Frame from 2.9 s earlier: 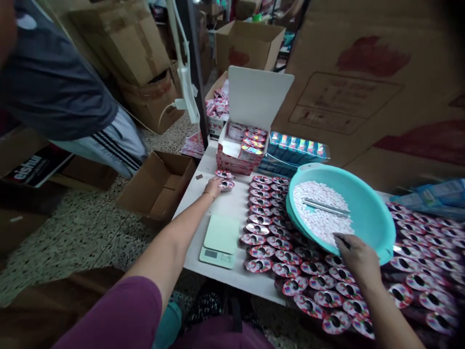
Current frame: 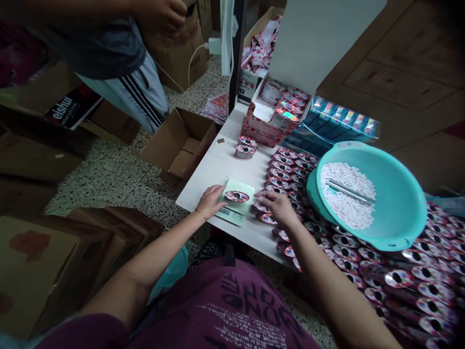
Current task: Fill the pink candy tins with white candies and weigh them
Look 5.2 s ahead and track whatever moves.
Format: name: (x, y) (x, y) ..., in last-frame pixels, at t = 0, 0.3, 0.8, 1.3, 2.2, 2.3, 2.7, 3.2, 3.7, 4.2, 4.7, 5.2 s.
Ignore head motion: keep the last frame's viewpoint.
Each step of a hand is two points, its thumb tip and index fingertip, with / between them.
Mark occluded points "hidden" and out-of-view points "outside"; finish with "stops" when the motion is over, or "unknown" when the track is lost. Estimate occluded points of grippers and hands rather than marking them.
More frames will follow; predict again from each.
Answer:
pink oval candy tin: (236, 196) (236, 196) (244, 175) (244, 155) stops
pink oval candy tin: (268, 218) (268, 218) (268, 218) (274, 217) (237, 197) (237, 197) (237, 197) (241, 195) (243, 163) stops
pink oval candy tin: (260, 207) (260, 207) (260, 207) (260, 207) (260, 207) (260, 207) (260, 207) (260, 207) (260, 207) (254, 204) (235, 201) (235, 201)
left hand: (227, 203)/(227, 187) (224, 202)/(224, 187) (238, 178)/(242, 171) (268, 215)/(269, 206) (219, 203)/(215, 186) (208, 205)/(201, 188) (202, 210)/(196, 195) (236, 198)/(239, 189) (248, 178)/(250, 167) (250, 207)/(253, 207) (215, 204)/(211, 187) (220, 206)/(218, 187)
right hand: (261, 197)/(258, 197) (242, 197)/(239, 197) (311, 196)/(308, 193) (358, 211)/(357, 209) (306, 211)/(304, 207) (298, 210)/(297, 206) (276, 205)/(275, 201) (281, 210)/(279, 206) (305, 224)/(301, 221) (313, 236)/(308, 231) (303, 233)/(301, 227) (297, 226)/(295, 222)

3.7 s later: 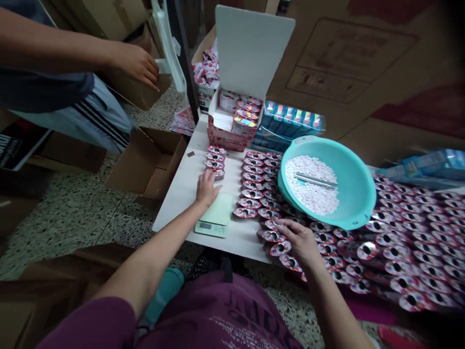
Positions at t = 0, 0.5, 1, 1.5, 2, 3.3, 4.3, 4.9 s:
pink oval candy tin: (245, 212) (233, 214) (213, 216) (213, 216) (213, 216) (295, 214) (215, 215) (214, 215)
left hand: (222, 190)/(222, 178) (228, 219)/(232, 218) (193, 224)/(186, 207) (199, 225)/(193, 206) (204, 227)/(198, 210) (302, 211)/(291, 210) (213, 219)/(212, 209) (195, 224)/(185, 203)
right hand: (278, 227)/(275, 224) (287, 237)/(284, 232) (279, 236)/(277, 229) (272, 231)/(271, 225) (224, 222)/(222, 221) (311, 199)/(299, 199) (325, 203)/(323, 201) (324, 203)/(323, 199)

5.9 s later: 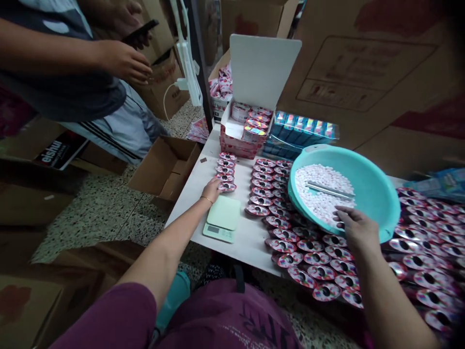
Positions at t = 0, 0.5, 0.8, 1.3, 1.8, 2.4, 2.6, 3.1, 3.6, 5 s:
pale green digital scale: (222, 219) (235, 228) stops
pink oval candy tin: (256, 209) (256, 209) (256, 209) (261, 211) (262, 207) (238, 229) (238, 229) (237, 228) (254, 238) (238, 221)
left hand: (221, 190)/(223, 182) (221, 225)/(220, 213) (251, 220)/(253, 210) (255, 213)/(260, 210) (254, 212)/(259, 213) (226, 236)/(224, 216) (224, 237)/(220, 215) (234, 238)/(232, 218) (255, 238)/(251, 232) (236, 226)/(234, 216)
right hand: (337, 212)/(336, 208) (338, 211)/(336, 207) (338, 211)/(336, 207) (336, 210)/(333, 207) (339, 208)/(334, 204) (337, 212)/(334, 207) (334, 212)/(330, 207) (332, 212)/(328, 207) (289, 213)/(280, 213) (340, 202)/(337, 194)

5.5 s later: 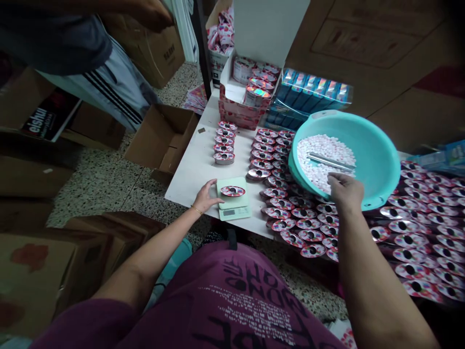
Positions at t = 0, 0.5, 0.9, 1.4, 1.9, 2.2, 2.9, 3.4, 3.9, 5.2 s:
pink oval candy tin: (232, 191) (232, 192) (227, 174) (223, 166) stops
pink oval candy tin: (259, 174) (259, 174) (259, 174) (259, 173) (235, 186) (230, 189) stops
left hand: (223, 201)/(217, 180) (228, 199)/(223, 178) (225, 178)/(227, 169) (252, 182)/(255, 174) (231, 189)/(235, 188) (225, 196)/(226, 180) (216, 193)/(213, 181) (211, 195)/(210, 187) (207, 197)/(206, 189) (206, 197)/(206, 191)

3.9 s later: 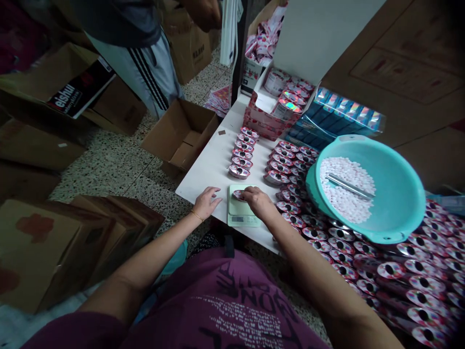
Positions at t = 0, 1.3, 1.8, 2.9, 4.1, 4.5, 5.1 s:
pink oval candy tin: (242, 162) (242, 162) (242, 162) (242, 162) (235, 158) stops
pink oval candy tin: (239, 172) (239, 172) (239, 172) (239, 172) (232, 166) (230, 164) (233, 167)
pink oval candy tin: (241, 195) (243, 195) (245, 196) (226, 178) (228, 175) stops
left hand: (220, 199)/(221, 191) (220, 199)/(221, 193) (216, 200)/(216, 191) (220, 179)/(225, 171) (227, 184)/(225, 150) unknown
right hand: (246, 198)/(239, 196) (252, 197)/(248, 197) (320, 194)/(316, 189) (227, 211)/(226, 196) (251, 150)/(256, 147) (254, 140)/(259, 136) (324, 205)/(323, 198)

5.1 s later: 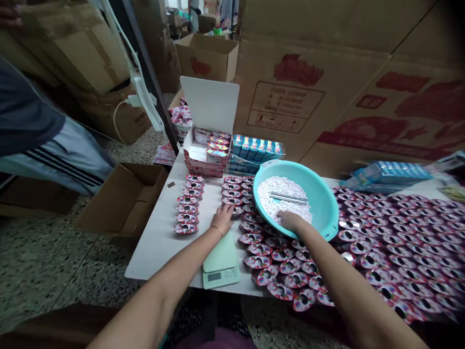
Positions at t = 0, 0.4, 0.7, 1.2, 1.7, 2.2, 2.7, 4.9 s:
pink oval candy tin: (234, 210) (232, 214) (215, 244) (215, 255) (215, 255) (192, 244) (176, 238) (176, 238)
pink oval candy tin: (258, 262) (258, 262) (258, 262) (258, 262) (258, 262) (258, 262) (260, 261) (219, 253)
left hand: (232, 220)/(235, 208) (230, 218)/(230, 212) (213, 250)/(214, 238) (195, 263)/(187, 245) (205, 265)/(201, 247) (192, 251)/(193, 239) (252, 271)/(256, 265) (217, 262)/(215, 249)
right hand: (279, 224)/(277, 216) (289, 210)/(288, 209) (299, 207)/(300, 208) (301, 207)/(300, 205) (292, 210)/(293, 205) (287, 210)/(290, 207) (289, 207)/(291, 206) (273, 221)/(269, 216)

